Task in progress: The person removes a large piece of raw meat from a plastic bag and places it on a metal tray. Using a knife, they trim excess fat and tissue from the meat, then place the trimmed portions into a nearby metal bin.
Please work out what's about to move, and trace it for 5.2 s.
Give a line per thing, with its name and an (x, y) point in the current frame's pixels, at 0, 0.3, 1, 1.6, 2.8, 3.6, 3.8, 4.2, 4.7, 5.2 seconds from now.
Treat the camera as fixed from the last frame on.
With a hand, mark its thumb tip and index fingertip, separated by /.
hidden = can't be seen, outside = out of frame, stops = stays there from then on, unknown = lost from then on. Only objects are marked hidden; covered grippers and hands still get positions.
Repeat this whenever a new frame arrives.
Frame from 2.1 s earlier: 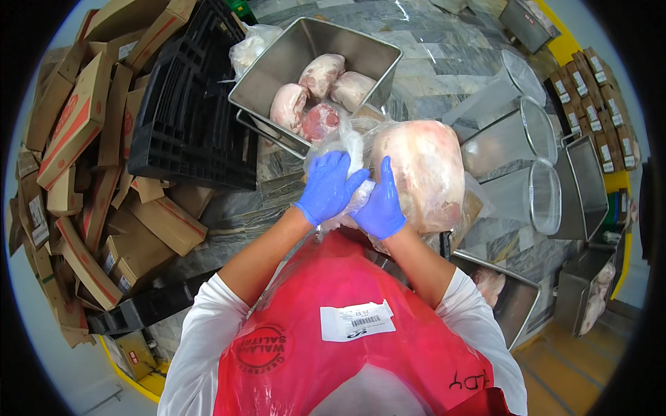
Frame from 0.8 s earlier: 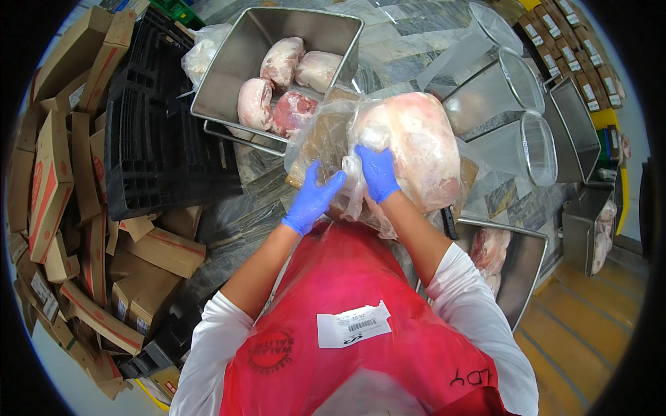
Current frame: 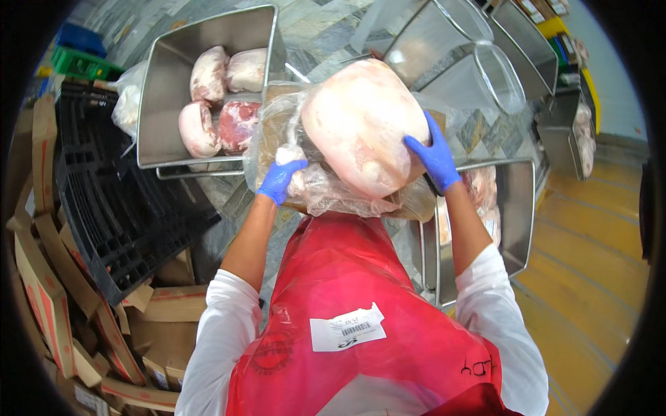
large raw pork leg with pale skin: (364, 127) (362, 125) (332, 153) (380, 140) (394, 138) (379, 137) (379, 136) (378, 137) stops
clear crumpled plastic meat bag: (317, 185) (323, 187) (290, 212) (285, 183) (347, 180) (265, 152) (292, 159) (321, 167) (311, 157) (319, 191)
left hand: (304, 160)/(303, 153) (318, 160)/(322, 156) (282, 188)/(281, 184) (198, 181)/(203, 165) (353, 107)/(357, 73) (201, 111)/(195, 111) (251, 158)/(247, 144) (326, 139)/(311, 123) (290, 118)/(296, 116) (317, 179)/(313, 170)
right hand: (406, 138)/(422, 116) (410, 126)/(414, 118) (389, 147)/(380, 150) (420, 122)/(410, 108) (414, 224)/(417, 222) (403, 129)/(413, 108) (398, 99)/(403, 96) (361, 10)/(367, 11) (372, 63)/(384, 61) (435, 135)/(421, 140)

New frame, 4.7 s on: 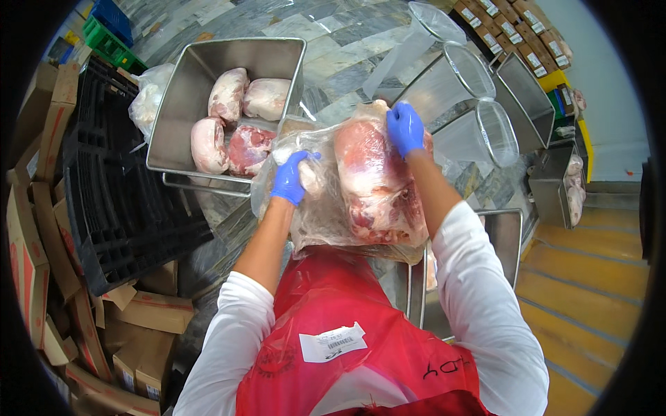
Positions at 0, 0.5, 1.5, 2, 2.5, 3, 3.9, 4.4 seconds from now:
large raw pork leg with pale skin: (379, 180) (377, 180) (298, 203) (343, 171) (355, 170) (354, 170) (355, 173) (345, 204)
clear crumpled plastic meat bag: (317, 192) (319, 226) (267, 252) (271, 200) (255, 208) (303, 217) (299, 228) (274, 232)
left hand: (304, 153)/(310, 152) (318, 213)/(315, 205) (257, 205)/(256, 206) (224, 183)/(232, 176) (224, 207)/(220, 195) (314, 193)/(293, 168) (303, 211)/(302, 204) (269, 219)/(264, 215)
right hand: (384, 113)/(395, 111) (432, 184)/(419, 188) (347, 210)/(340, 207) (386, 173)/(390, 153) (404, 182)/(397, 182) (353, 197)/(372, 166) (400, 170)/(406, 170) (404, 166)/(409, 160)

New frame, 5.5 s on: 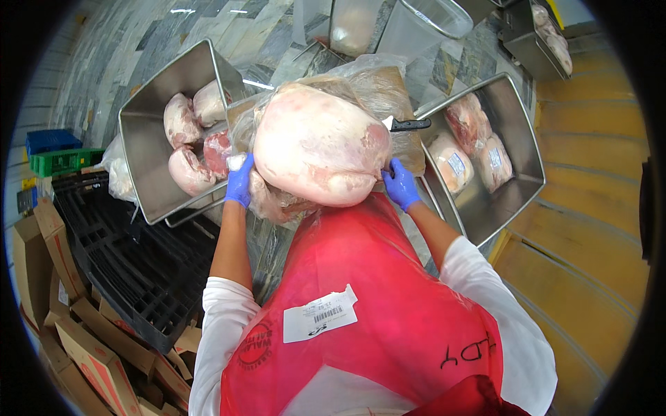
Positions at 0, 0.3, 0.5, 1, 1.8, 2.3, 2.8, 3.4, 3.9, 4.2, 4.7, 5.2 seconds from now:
large raw pork leg with pale skin: (321, 146) (319, 146) (319, 146) (317, 145) (296, 147) (306, 110) (334, 105) stops
clear crumpled plastic meat bag: (271, 200) (265, 199) (259, 199) (262, 192) (251, 200) (317, 148) (320, 159) (324, 135) (347, 156) (339, 158) (352, 49) outside
left hand: (252, 156)/(253, 152) (240, 168)/(237, 163) (231, 163)/(227, 158) (258, 134)/(270, 139) (232, 140)/(249, 147) (321, 151)/(304, 145) (345, 184)/(323, 160) (327, 155)/(315, 146) (354, 176)/(348, 161) (337, 174)/(329, 155) unknown
right hand: (384, 171)/(388, 165) (422, 157)/(424, 152) (413, 153)/(414, 153) (390, 133)/(370, 139) (340, 123)/(343, 119) (349, 113)/(347, 70) (326, 121)/(323, 120) (334, 104)/(326, 106) (335, 162)/(326, 142) (350, 155)/(344, 139) outside unknown

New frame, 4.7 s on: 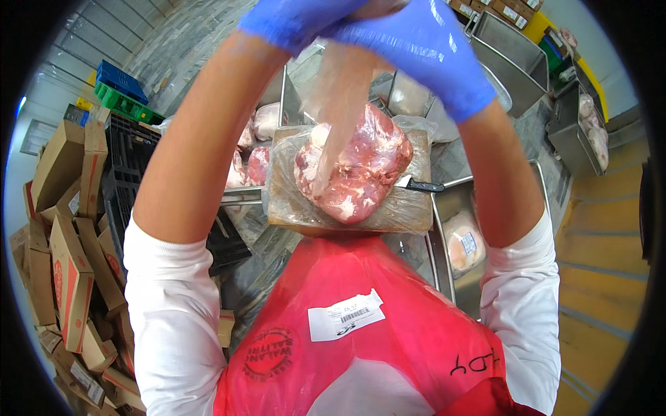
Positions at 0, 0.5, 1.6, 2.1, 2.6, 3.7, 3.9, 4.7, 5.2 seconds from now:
large raw pork leg with pale skin: (356, 164) (356, 164) (365, 175) (327, 154) (251, 150) stops
clear crumpled plastic meat bag: (343, 88) (444, 19) hidden hidden hidden hidden hidden hidden hidden
plastic-wrapped pork leg with blue label: (463, 242) (463, 242) (463, 242) (463, 242) (463, 242) (463, 242) (463, 242) (449, 244) (447, 248)
left hand: outside (371, 28)/outside (309, 172)/(323, 166) (255, 163)/(270, 153) (228, 169)/(244, 171) (447, 223)/(442, 219) (439, 227)/(432, 223) (417, 214)/(415, 225) (418, 215)/(417, 225)

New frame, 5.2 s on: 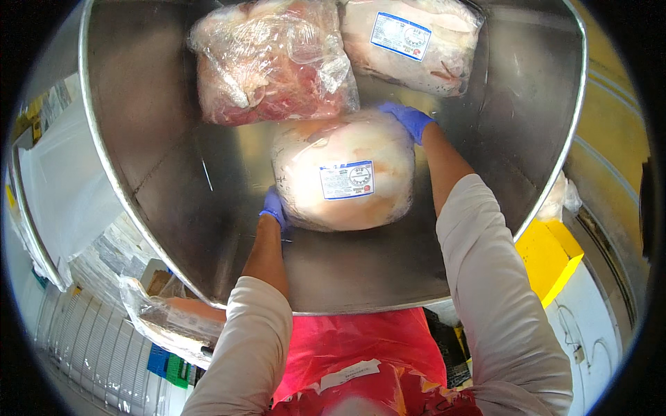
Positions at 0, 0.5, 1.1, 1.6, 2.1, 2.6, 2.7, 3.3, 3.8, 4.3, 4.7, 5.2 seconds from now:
plastic-wrapped pork leg with blue label: (343, 173) (350, 200) (383, 390) outside (216, 386) (218, 394) (217, 394) (214, 399) (216, 367) (211, 355) (215, 374) (216, 391)
black-handled knife: (209, 350) (209, 350) (209, 350) (209, 350) (209, 350) (208, 350) (208, 351) (206, 352) (192, 372) outside stops
left hand: (277, 181)/(295, 180) (279, 195)/(293, 185) (294, 342)/(315, 324) (227, 390)/(222, 379) (201, 376)/(196, 361) (246, 398)/(238, 394) (248, 397)/(248, 394) (234, 398)/(228, 397) (222, 389)/(222, 387) (263, 351)/(257, 348) (234, 371)/(233, 368) (226, 386)/(227, 376)
right hand: (381, 107)/(375, 114) (415, 146)/(405, 147) (534, 356)/(514, 332) outside (210, 390)/(186, 385) (183, 368)/(184, 363) (180, 362)/(183, 359) (232, 325)/(211, 318) (214, 340)/(195, 326) (157, 358)/(155, 348) (178, 365)/(165, 359) (253, 391)/(223, 391)

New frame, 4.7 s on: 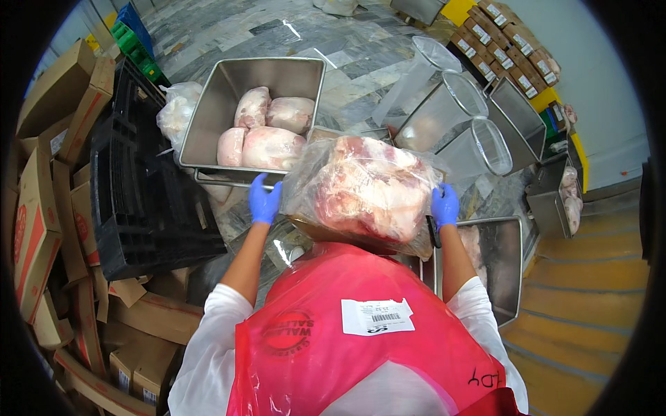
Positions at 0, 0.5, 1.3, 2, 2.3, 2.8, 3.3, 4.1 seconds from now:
left hand: (276, 184)/(266, 178) (332, 187)/(321, 187) (306, 161)/(309, 164) (315, 233)/(315, 240) (294, 225)/(299, 230) (321, 191)/(326, 199) (325, 180)/(326, 181) (317, 184)/(318, 189)
right hand: (432, 189)/(441, 186) (392, 239)/(402, 210) (371, 230)/(393, 197) (391, 213)/(408, 186) (382, 212)/(410, 189) (394, 212)/(417, 189) stops

